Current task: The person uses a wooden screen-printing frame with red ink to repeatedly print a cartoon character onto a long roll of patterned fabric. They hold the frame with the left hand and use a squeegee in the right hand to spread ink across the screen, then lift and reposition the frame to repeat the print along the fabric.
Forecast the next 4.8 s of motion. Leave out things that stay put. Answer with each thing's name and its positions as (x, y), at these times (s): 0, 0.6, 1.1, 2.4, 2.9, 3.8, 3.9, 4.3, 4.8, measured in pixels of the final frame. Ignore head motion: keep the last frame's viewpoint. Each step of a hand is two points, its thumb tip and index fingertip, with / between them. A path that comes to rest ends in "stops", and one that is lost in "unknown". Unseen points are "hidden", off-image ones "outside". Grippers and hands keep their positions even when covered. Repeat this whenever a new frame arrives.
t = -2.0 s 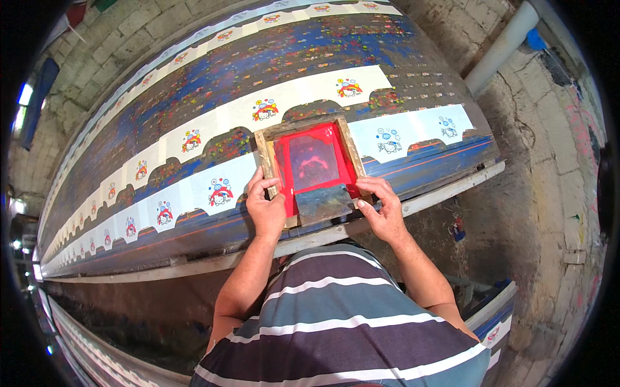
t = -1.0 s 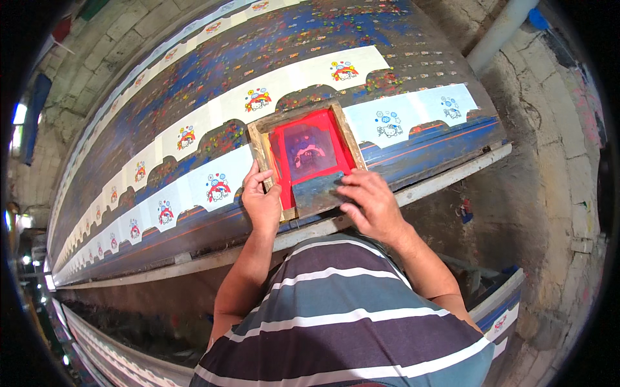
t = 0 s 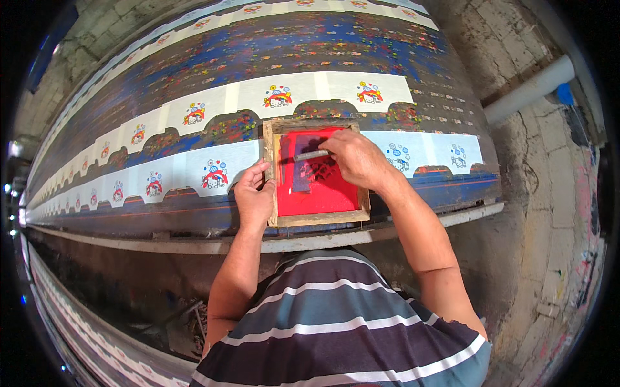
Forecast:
wooden screen-printing frame with red ink: (316, 172) (312, 174) (316, 175) (391, 165) stops
flat blue-gray squeegee: (316, 155) (313, 178) (315, 210) (401, 200) (404, 200) (404, 185) (402, 166) (396, 150) (402, 203)
left hand: (271, 181)/(267, 164) (268, 184)/(264, 167) (275, 184)/(270, 167) (344, 184)/(346, 165) (345, 181)/(347, 164) (352, 187)/(355, 171) stops
right hand: (339, 157)/(325, 147) (327, 193)/(319, 179) (328, 230)/(320, 212) (429, 212)/(431, 195) (431, 207)/(434, 193) (423, 185)/(413, 177) (421, 167)/(410, 159) (416, 159)/(405, 148) (415, 216)/(408, 202)

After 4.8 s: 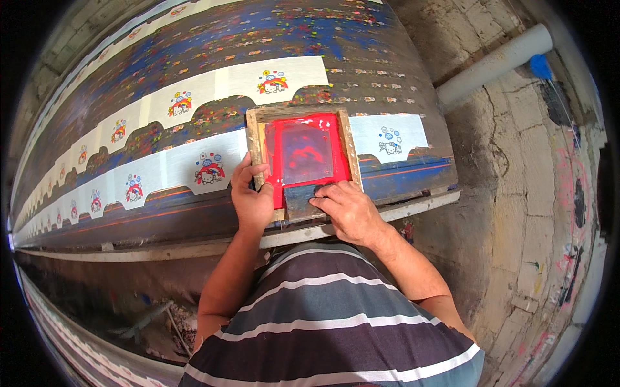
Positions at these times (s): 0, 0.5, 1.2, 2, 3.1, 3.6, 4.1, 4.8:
wooden screen-printing frame with red ink: (303, 163) (313, 154) (386, 147) (371, 147) (377, 151) (381, 149) (426, 142) (453, 160)
flat blue-gray squeegee: (310, 202) (324, 200) (390, 183) (396, 184) (387, 139) (396, 185) (431, 180) (460, 195)
left hand: (266, 184)/(264, 167) (270, 177)/(271, 161) (341, 166)/(342, 146) (337, 167)/(338, 148) (344, 168)/(344, 150) (349, 169)/(351, 152) (388, 163)/(382, 130) (433, 177)/(431, 165)
right hand: (329, 215)/(316, 201) (363, 199)/(365, 182) (422, 192)/(427, 175) (404, 199)/(401, 186) (401, 144)/(389, 135) (406, 198)/(399, 185) (467, 171)/(466, 157) (480, 170)/(470, 157)

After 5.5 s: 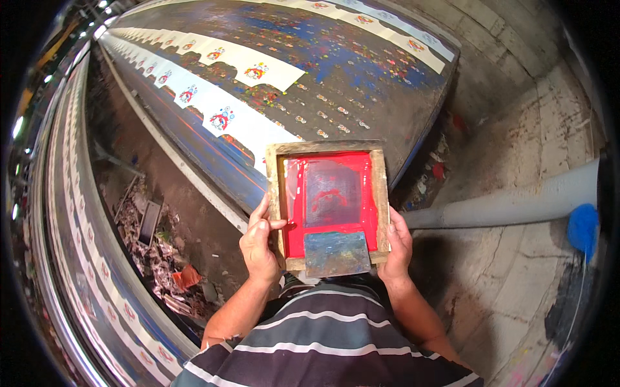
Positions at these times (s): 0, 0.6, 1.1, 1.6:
wooden screen-printing frame with red ink: (327, 205) (273, 233) (301, 186) (339, 135)
flat blue-gray squeegee: (336, 253) (311, 269) (341, 219) (381, 163)
left hand: (259, 221)/(284, 224) (239, 279)/(253, 281) (272, 240)/(284, 238) (322, 184)/(332, 187)
right hand: (390, 225)/(384, 206) (333, 215)/(319, 200) (356, 164)/(341, 155) (383, 116)/(367, 112)

